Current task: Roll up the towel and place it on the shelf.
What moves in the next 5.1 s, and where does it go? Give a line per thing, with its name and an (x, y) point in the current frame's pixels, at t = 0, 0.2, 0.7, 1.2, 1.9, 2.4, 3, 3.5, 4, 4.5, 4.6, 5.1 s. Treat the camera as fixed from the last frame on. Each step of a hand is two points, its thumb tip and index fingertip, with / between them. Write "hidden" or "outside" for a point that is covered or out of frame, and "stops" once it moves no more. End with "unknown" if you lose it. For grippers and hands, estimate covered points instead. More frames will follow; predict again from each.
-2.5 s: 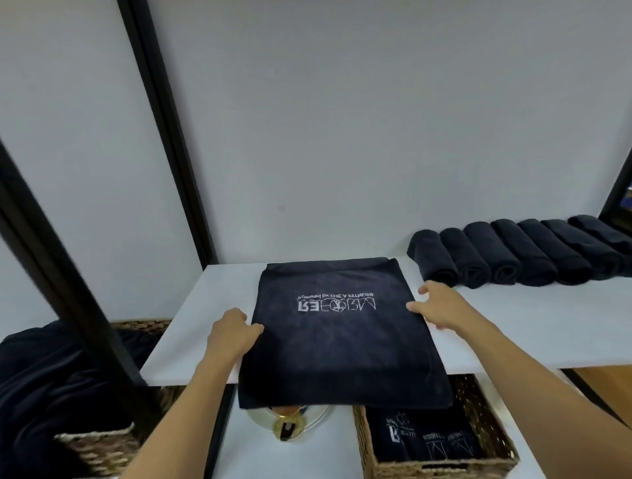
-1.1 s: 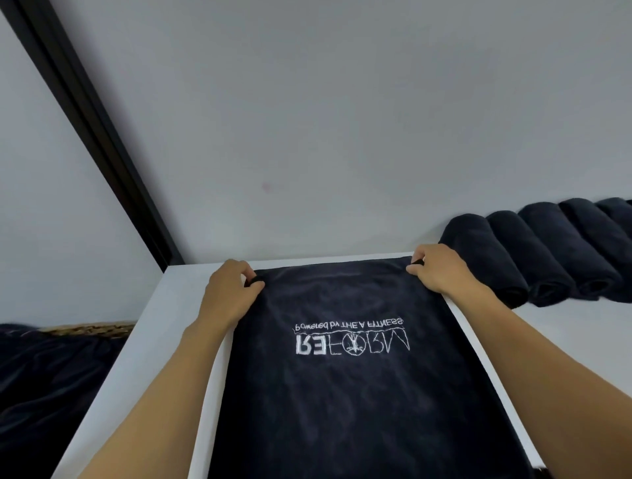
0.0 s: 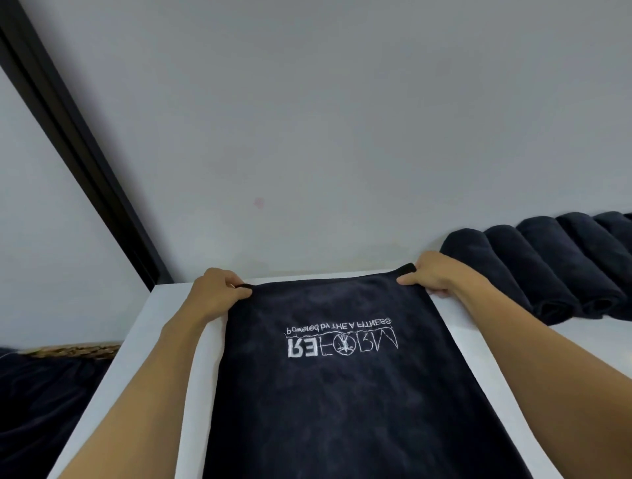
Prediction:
navy towel with white logo: (346, 380) (344, 380) (332, 227) (355, 243) (358, 356) (342, 434) (332, 354) (326, 356) (323, 396) (313, 435) (314, 424) (312, 414)
left hand: (249, 290)/(245, 292) (241, 294)/(233, 304) (130, 95)/(136, 88) (106, 31)/(111, 27) (110, 331)/(121, 325) (171, 385)/(183, 384) (225, 301)/(222, 294) (248, 352)/(235, 323) (261, 372)/(272, 363) outside outside (264, 466)/(265, 454)
right hand: (401, 281)/(424, 283) (394, 271)/(405, 272) (507, 47)/(505, 47) outside (593, 296)/(594, 292) (497, 369)/(488, 360) (413, 293)/(420, 281) (367, 317)/(373, 292) (391, 416)/(392, 367) outside outside outside/(352, 463)

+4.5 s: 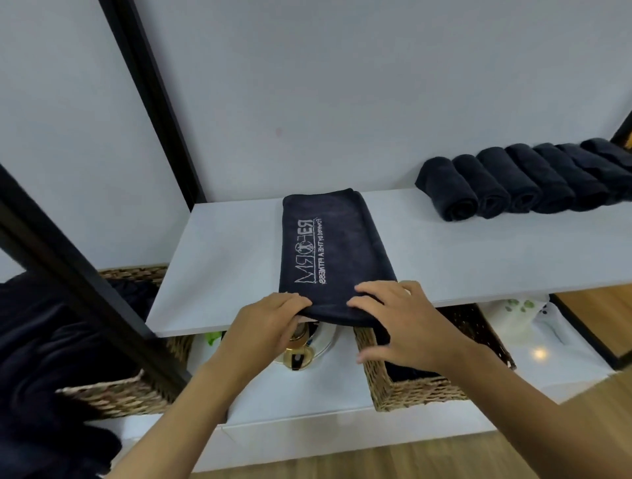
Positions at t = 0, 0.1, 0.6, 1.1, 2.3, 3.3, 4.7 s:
navy towel with white logo: (333, 257) (332, 254) (331, 250) (332, 250) (340, 250) (342, 236) (340, 219)
left hand: (296, 323)/(307, 303) (297, 310)/(307, 299) (301, 281)/(302, 273) (309, 310)/(302, 289) (309, 257)/(306, 266) (320, 235)/(321, 227) (326, 210)/(327, 206)
right hand: (355, 354)/(352, 309) (362, 337)/(357, 309) (374, 286)/(357, 275) (361, 288)/(355, 279) (363, 252)/(355, 249) (354, 246)/(347, 228) (346, 218)/(340, 211)

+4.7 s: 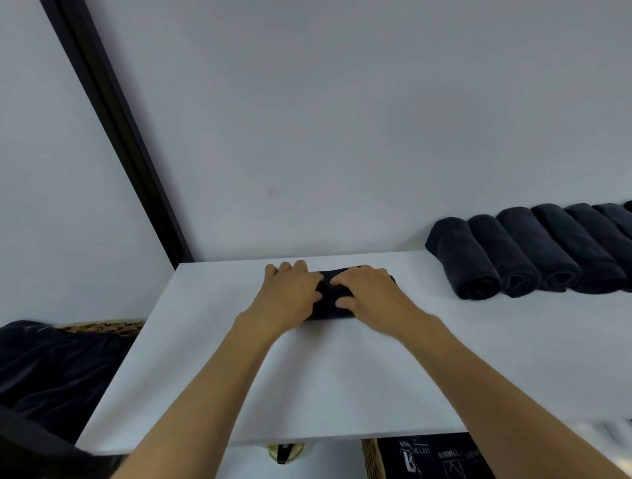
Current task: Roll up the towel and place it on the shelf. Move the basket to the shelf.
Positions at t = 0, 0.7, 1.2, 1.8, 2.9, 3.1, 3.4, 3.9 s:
navy towel with white logo: (332, 294) (334, 278) (368, 274) (428, 257) (418, 255) stops
woven wicker basket: (430, 458) (430, 458) (430, 458) (430, 458) (430, 458) (430, 458) (447, 449) outside
left hand: (314, 286)/(317, 278) (315, 268)/(315, 264) (375, 273)/(350, 245) (448, 257)/(418, 236) outside (393, 466)/(381, 447) (380, 453)/(372, 450) outside
right hand: (339, 296)/(333, 285) (335, 270)/(331, 262) (373, 257)/(381, 271) (425, 245)/(428, 259) outside/(519, 474) (534, 478)/(526, 466) (516, 439)/(530, 433) outside

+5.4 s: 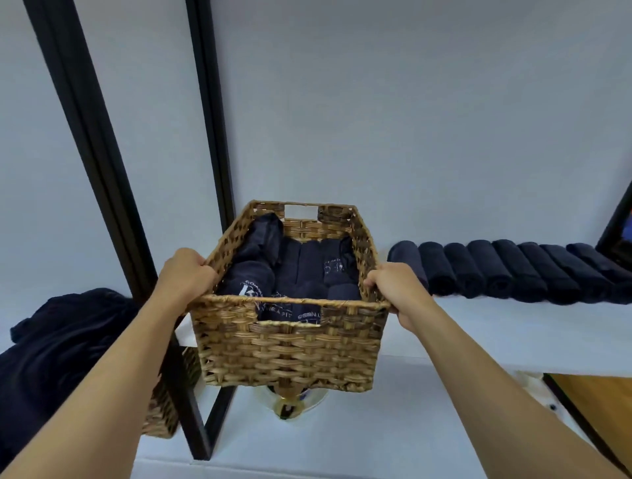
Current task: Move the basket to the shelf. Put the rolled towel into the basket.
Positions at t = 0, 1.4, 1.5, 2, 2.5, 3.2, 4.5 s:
navy towel with white logo: (407, 261) (399, 259) (400, 239) (304, 207) (295, 231) stops
woven wicker basket: (291, 296) (297, 263) stops
rolled navy towel: (437, 268) (437, 268) (437, 268) (437, 268) (437, 268) (437, 268) (432, 249)
left hand: (210, 280)/(209, 287) (418, 244)/(401, 253) (419, 222)/(400, 229) (317, 197)/(311, 204) (297, 230)/(289, 232) (290, 245)/(300, 231) (433, 229)/(428, 237)
right hand: (370, 283)/(370, 278) (416, 249)/(412, 254) (416, 230)/(409, 235) (317, 199)/(319, 189) (303, 235)/(308, 238) (296, 229)/(288, 219) (438, 232)/(433, 237)

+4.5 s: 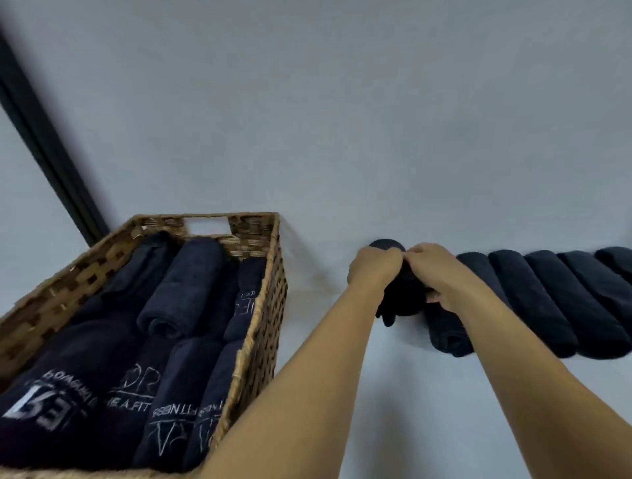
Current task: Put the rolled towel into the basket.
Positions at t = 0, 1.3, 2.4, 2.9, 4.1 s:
rolled navy towel: (398, 281) (203, 276) (197, 271) (198, 278) (198, 278)
rolled navy towel: (446, 321) (446, 321) (446, 321) (446, 321) (377, 258)
left hand: (395, 257)/(390, 266) (239, 320)/(221, 256) (224, 323)/(242, 294) (253, 232)/(266, 240) (379, 214)/(363, 222)
right hand: (402, 260)/(396, 267) (219, 248)/(214, 241) (212, 256)/(221, 239) (276, 215)/(272, 201) (384, 220)/(382, 228)

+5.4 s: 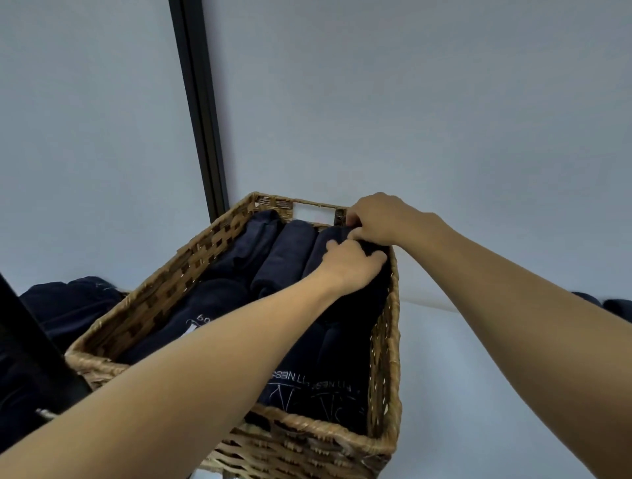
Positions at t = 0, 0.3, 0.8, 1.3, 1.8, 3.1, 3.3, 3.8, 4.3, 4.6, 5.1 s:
rolled navy towel: (587, 299) (587, 299) (587, 299) (587, 299) (587, 299) (504, 259) (386, 242) (278, 311) (258, 320) (261, 333) (266, 331)
left hand: (377, 252)/(363, 253) (380, 308)/(359, 279) (361, 327)/(366, 267) (368, 312)/(366, 273) (388, 237)/(381, 250) (561, 279)/(521, 261) (433, 283)/(391, 245) (305, 351)/(277, 306) (285, 342)/(263, 274) (250, 392)/(253, 333) (233, 398)/(254, 351)
right hand: (348, 234)/(347, 225) (347, 243)/(346, 227) (352, 246)/(349, 230) (361, 241)/(357, 239) (435, 215)/(426, 210) (547, 208)/(539, 226) (425, 188)/(444, 171) (274, 266)/(292, 263) (265, 312)/(252, 302) (271, 312)/(290, 311) (267, 298)/(279, 306)

